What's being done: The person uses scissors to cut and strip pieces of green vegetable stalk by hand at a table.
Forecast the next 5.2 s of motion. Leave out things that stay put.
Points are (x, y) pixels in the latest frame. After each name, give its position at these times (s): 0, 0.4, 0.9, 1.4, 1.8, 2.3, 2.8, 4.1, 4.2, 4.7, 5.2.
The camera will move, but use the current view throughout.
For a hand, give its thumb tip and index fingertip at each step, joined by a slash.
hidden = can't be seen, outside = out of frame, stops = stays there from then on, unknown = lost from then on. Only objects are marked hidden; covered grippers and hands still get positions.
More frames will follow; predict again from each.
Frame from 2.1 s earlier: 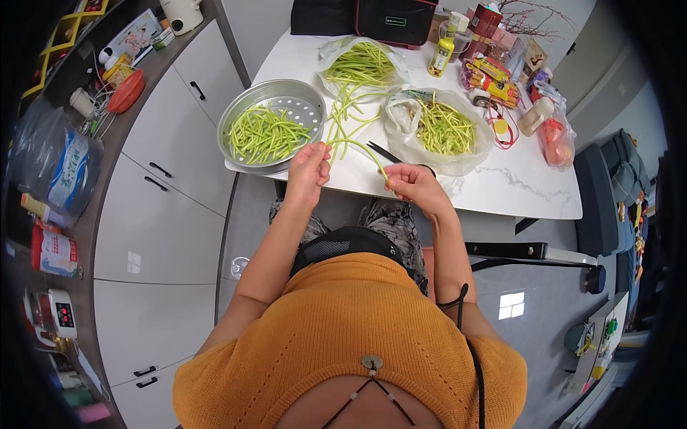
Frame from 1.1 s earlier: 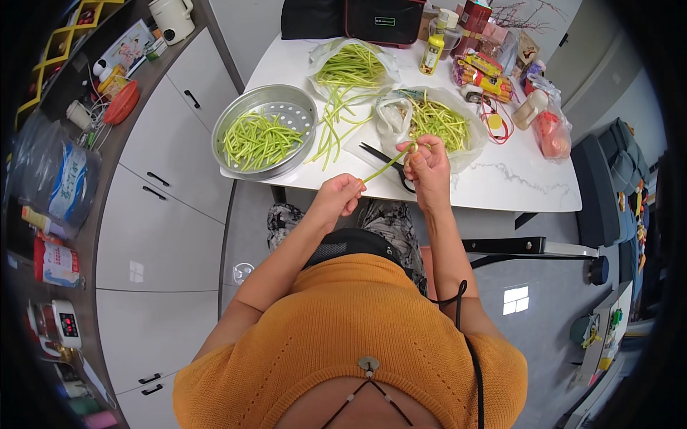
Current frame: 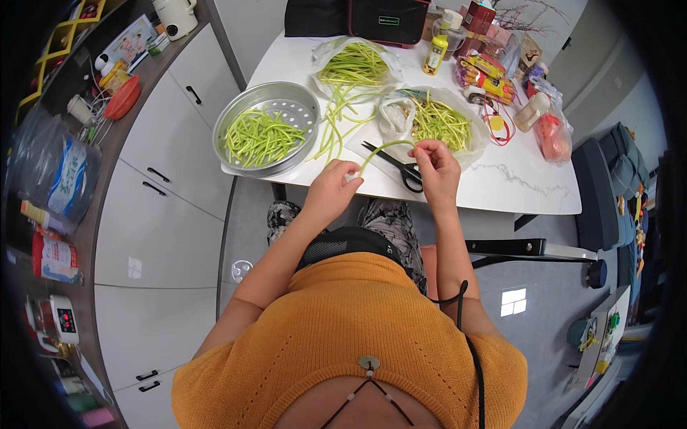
green vegetable stalk: (379, 150) (375, 161) (371, 185) (338, 155) (342, 154) (348, 156) (355, 159) (363, 169) (363, 169) (367, 170) (367, 165)
left hand: (358, 179)/(356, 168) (380, 171)/(378, 154) (373, 167)/(374, 164) (312, 129)/(316, 129) (316, 130)/(319, 130) (328, 133)/(331, 131) (332, 142)/(337, 142) (350, 159)/(353, 165) (350, 160)/(353, 166) (352, 164)/(355, 170) (350, 162)/(350, 165)
right hand: (416, 150)/(416, 145) (396, 163)/(396, 159) (388, 166)/(389, 161) (418, 153)/(419, 147) (418, 147)/(418, 139) (378, 176)/(380, 175) (383, 171)/(379, 170) (395, 174)/(374, 168) (393, 174)/(374, 166) (389, 168)/(377, 162) (398, 161)/(384, 150)

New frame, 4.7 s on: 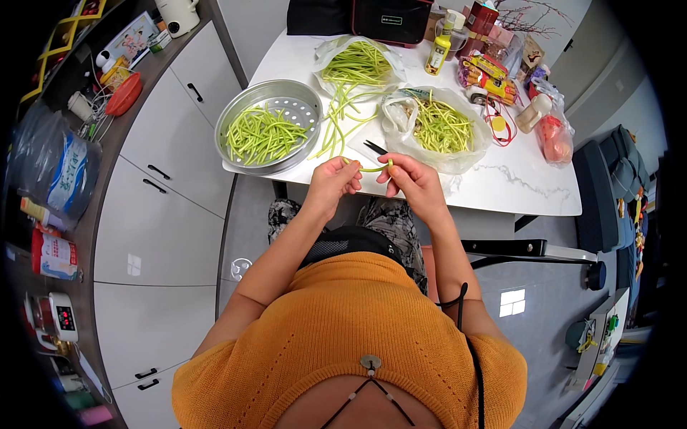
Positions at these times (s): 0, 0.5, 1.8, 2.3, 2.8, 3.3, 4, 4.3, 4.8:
green vegetable stalk: (369, 169) (370, 164) (291, 113) hidden hidden hidden hidden hidden hidden
short green vegetable stalk: hidden hidden hidden hidden (333, 139) (367, 156) (385, 161) (389, 161) (392, 166)
left hand: (354, 162)/(358, 169) (353, 160)/(353, 163) (291, 133)/(292, 128) (331, 144)/(331, 135) (340, 153)/(334, 151) (352, 159)/(353, 157) (368, 175)/(373, 170) (370, 177)/(376, 174) (376, 179)/(379, 177)
right hand: (392, 168)/(380, 161) (401, 160)/(387, 149) (418, 157)/(422, 158) (444, 136)/(449, 142) (423, 154)/(425, 155) (398, 154)/(389, 143) (396, 161)/(393, 159) (396, 164)/(387, 155) (399, 155)/(396, 153)

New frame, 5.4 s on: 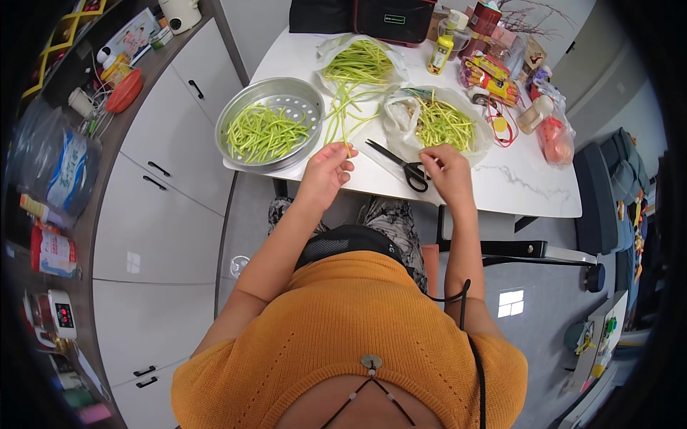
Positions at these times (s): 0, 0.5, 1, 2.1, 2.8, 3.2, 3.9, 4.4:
short green vegetable stalk: (346, 145) (302, 104) (303, 117) hidden hidden hidden hidden hidden
short pale green vegetable stalk: (334, 151) (334, 151) (335, 147) (365, 161) (391, 160) (391, 168) (371, 148) (304, 113)
left hand: (344, 149)/(348, 146) (298, 126)/(294, 116) (333, 162)/(331, 155) (357, 164)/(360, 155) (372, 173)/(379, 165) (378, 179)/(383, 172) (364, 162)/(369, 157) (296, 126)/(291, 116)
right hand: (425, 157)/(425, 154) (453, 131)/(457, 119) (428, 155)/(428, 145) (384, 170)/(382, 165) (397, 169)/(386, 155) (397, 163)/(390, 162) (388, 172)/(391, 172) (435, 138)/(442, 147)

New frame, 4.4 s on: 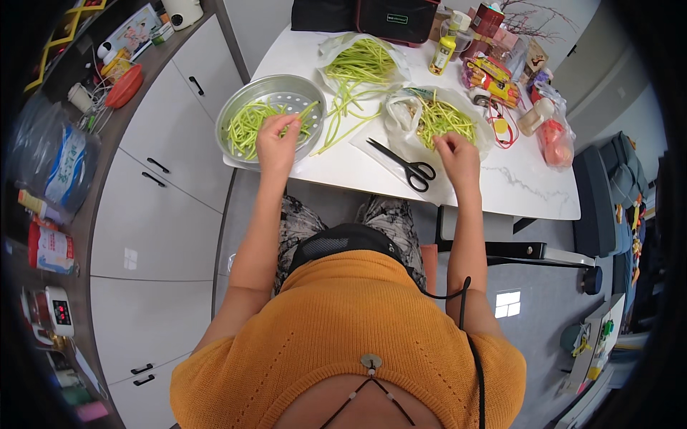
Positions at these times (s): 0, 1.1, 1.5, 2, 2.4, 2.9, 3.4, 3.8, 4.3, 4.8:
long thin green vegetable stalk: (350, 130) (356, 132) (356, 148) (351, 147) (386, 154) (394, 151) (399, 167) (398, 169) (380, 164) (378, 164)
left hand: (297, 124)/(293, 114) (329, 152)/(331, 148) (327, 158)/(330, 155) (314, 145)/(317, 139) (349, 174)/(354, 168) (361, 176)/(368, 175) (364, 183)/(370, 181) (370, 187)/(375, 179) (378, 178)/(378, 166) (375, 174)/(376, 167)
right hand: (437, 138)/(443, 147) (405, 160)/(407, 160) (394, 148)/(393, 135) (387, 166)/(386, 160) (415, 145)/(410, 145) (418, 155)/(404, 140) (417, 149)/(408, 145) (402, 154)/(403, 147) (387, 166)/(387, 161) (383, 167)/(384, 161)

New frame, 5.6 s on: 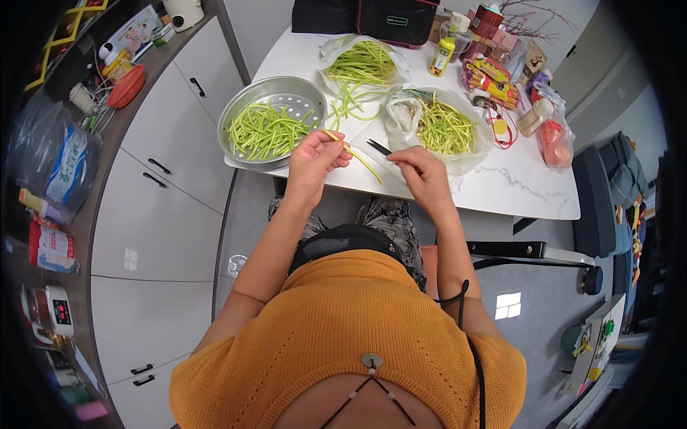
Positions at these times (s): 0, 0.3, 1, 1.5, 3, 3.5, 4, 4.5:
long thin green vegetable stalk: (355, 154) (355, 154) (382, 158) (385, 172) (305, 116) (305, 116) hidden hidden
long curved green vegetable stalk: (337, 130) (337, 130) (337, 130) (337, 130) (337, 130) (336, 129) (366, 135) (386, 128)
left hand: (338, 142)/(341, 137) (342, 145)/(343, 138) (373, 174)/(372, 171) (376, 179)/(375, 177) (280, 121)/(277, 113) (320, 164)/(322, 155) (353, 165)/(349, 164) (365, 173)/(364, 168)
right hand: (402, 162)/(394, 155) (378, 176)/(377, 172) (389, 164)/(387, 159) (390, 168)/(383, 157) (450, 127)/(456, 113) (429, 151)/(430, 147) (389, 166)/(387, 164) (378, 163)/(376, 168)

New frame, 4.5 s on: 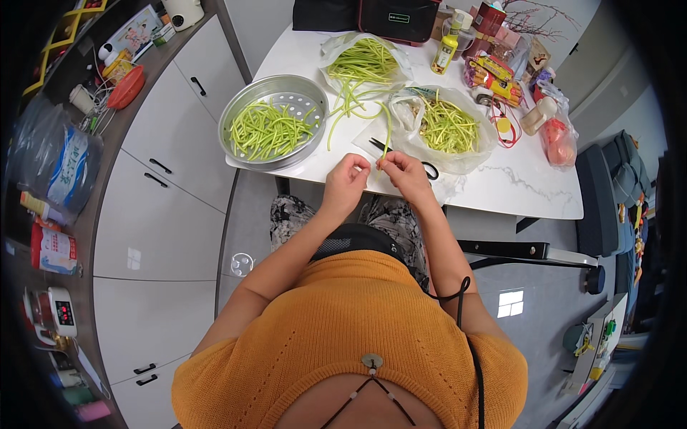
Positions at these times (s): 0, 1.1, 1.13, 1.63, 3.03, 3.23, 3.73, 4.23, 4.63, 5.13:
long curved green vegetable stalk: (389, 127) (385, 163) (385, 163) (386, 169) (356, 141) (349, 139) (352, 141) (352, 145) (360, 158) (370, 164)
left hand: (367, 172)/(366, 167) (374, 174)/(375, 165) (374, 175)/(376, 166) (378, 180)/(379, 171) (361, 151)/(365, 152) (353, 143)/(357, 146) (356, 144)/(357, 150) (353, 146)/(356, 148) (362, 157)/(366, 161) (370, 163)/(373, 167)
right hand: (380, 162)/(379, 167) (389, 173)/(381, 156) (390, 173)/(381, 156) (392, 170)/(384, 161) (403, 163)/(397, 155) (392, 171)/(388, 163) (378, 187)/(375, 180) (381, 183)/(372, 179) (390, 176)/(388, 148) (396, 166)/(390, 148)

